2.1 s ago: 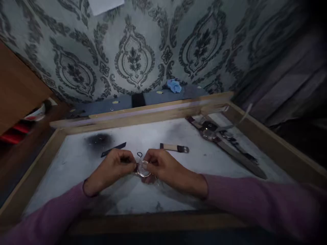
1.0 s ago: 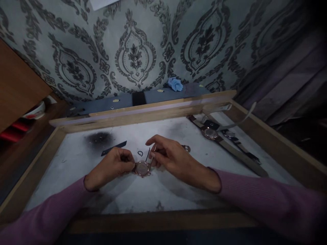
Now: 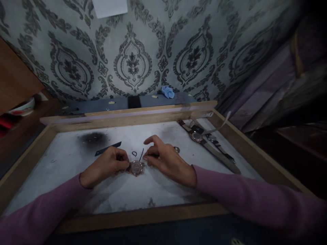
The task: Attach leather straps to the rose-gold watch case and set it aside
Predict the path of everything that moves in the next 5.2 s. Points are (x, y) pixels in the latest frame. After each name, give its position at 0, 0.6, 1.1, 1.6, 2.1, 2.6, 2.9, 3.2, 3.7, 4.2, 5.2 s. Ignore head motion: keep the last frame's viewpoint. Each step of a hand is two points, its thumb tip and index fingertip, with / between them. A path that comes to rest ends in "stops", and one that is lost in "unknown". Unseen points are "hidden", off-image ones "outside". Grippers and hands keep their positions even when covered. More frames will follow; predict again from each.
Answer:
thin metal spring-bar tool: (145, 162) hidden hidden hidden hidden hidden hidden hidden hidden (140, 158) hidden
right hand: (146, 158)/(142, 148) (137, 163)/(133, 171) (140, 166)/(143, 173) (138, 166)/(143, 174) (139, 165)/(138, 172) (139, 164)/(138, 171) (139, 165)/(140, 170) (141, 165)/(142, 168) (141, 165)/(141, 169) (142, 157)/(143, 163) (126, 170)/(131, 170)

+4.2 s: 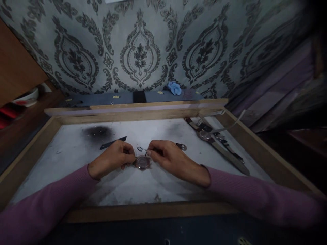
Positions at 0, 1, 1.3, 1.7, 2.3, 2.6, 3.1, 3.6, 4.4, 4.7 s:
rose-gold watch case: (143, 162) (143, 161) (143, 161) (143, 159) (144, 156) stops
long leather strap without buckle: (134, 162) (133, 158) (134, 158) (133, 156) (134, 154) stops
thin metal spring-bar tool: (147, 153) hidden hidden hidden (151, 168) (152, 168) (152, 168) stops
left hand: (136, 160)/(135, 163) (139, 158)/(136, 162) (139, 157)/(135, 160) (138, 156)/(136, 159) (137, 151)/(136, 156) (136, 151)/(135, 155) (137, 152)/(136, 155) stops
right hand: (149, 152)/(150, 158) (134, 164)/(138, 165) (136, 163)/(139, 163) (136, 160)/(139, 161) (135, 158)/(139, 159) stops

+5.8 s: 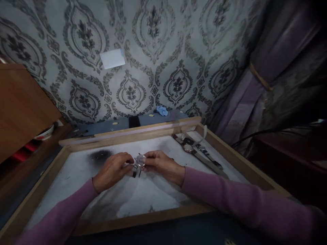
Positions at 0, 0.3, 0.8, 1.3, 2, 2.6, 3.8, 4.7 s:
rose-gold watch case: (141, 161) (136, 161) (115, 159) (106, 155) (112, 159) (115, 174) stops
long leather strap without buckle: (134, 174) (124, 179) (124, 179) (119, 178) (130, 159) (127, 158) (125, 170) (128, 164)
left hand: (132, 164)/(134, 165) (140, 162)/(138, 168) (120, 157)/(111, 160) (109, 152)/(107, 153) (114, 154)/(113, 157) (128, 166)/(123, 171) (124, 165)/(121, 172) (126, 165)/(125, 169)
right hand: (138, 160)/(140, 161) (133, 161)/(136, 162) (144, 165)/(138, 165) (129, 181)/(132, 181) (131, 164)/(132, 165) (126, 162)/(129, 164) (126, 170)/(126, 171) (127, 163)/(127, 163)

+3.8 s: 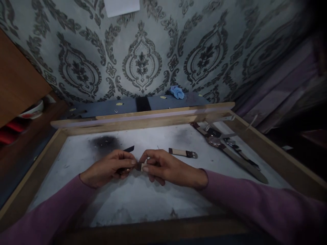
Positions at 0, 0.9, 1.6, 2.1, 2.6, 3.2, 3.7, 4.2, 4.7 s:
rose-gold watch case: (123, 171) (125, 172) (135, 160) stops
long leather strap without buckle: (139, 167) (143, 159) (148, 156) (148, 155) (148, 154) (148, 155) (148, 156) (147, 158) (147, 159)
left hand: (139, 162)/(134, 169) (142, 163)/(139, 165) (143, 161)/(140, 161) (144, 156)/(140, 159) (143, 158)/(140, 161) (142, 157)/(143, 157) (145, 160)/(144, 163) (145, 164)/(146, 165) (144, 165)/(145, 164)
right hand: (142, 168)/(141, 169) (143, 159)/(141, 158) (147, 154)/(144, 154) (147, 153)/(144, 153) (148, 153)/(144, 152) (147, 154)/(145, 154) (147, 156)/(144, 156) (146, 157)/(143, 158) (145, 159)/(143, 160)

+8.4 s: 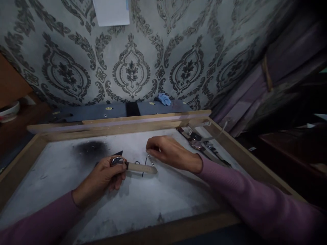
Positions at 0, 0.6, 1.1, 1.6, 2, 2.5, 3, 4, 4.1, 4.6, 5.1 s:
long leather strap without buckle: (142, 168) (144, 173) (141, 172) (138, 172) (137, 172) (138, 172) (137, 172) (136, 174) (135, 174) (135, 172) (138, 171)
thin metal spring-bar tool: (151, 161) (148, 155) (139, 163) (132, 164) (131, 164) (131, 164) (131, 164) (131, 166) (131, 166) (131, 165) (135, 160)
right hand: (149, 150)/(148, 152) (154, 155)/(154, 158) (139, 163)/(137, 165) (137, 163)/(132, 165) (136, 163)/(135, 170) (135, 162)/(138, 171) (136, 164)/(136, 171) (135, 167)/(134, 178) (136, 167)/(135, 177) (136, 165)/(134, 174) (138, 159)/(137, 164)

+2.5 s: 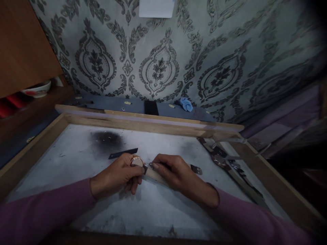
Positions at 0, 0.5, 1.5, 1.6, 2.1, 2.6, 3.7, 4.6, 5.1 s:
long leather strap without buckle: (154, 175) (155, 175) (153, 176) (152, 176) (152, 175) (155, 174) (161, 177) stops
left hand: (146, 170)/(140, 180) (148, 171)/(141, 180) (150, 172)/(141, 180) (149, 172)/(142, 179) (148, 170)/(142, 178) (148, 169)/(141, 177) stops
right hand: (153, 164)/(154, 173) (154, 166)/(153, 174) (153, 169)/(150, 180) (153, 169)/(150, 180) (153, 168)/(149, 176) (157, 161)/(154, 166) (148, 168)/(143, 166) stops

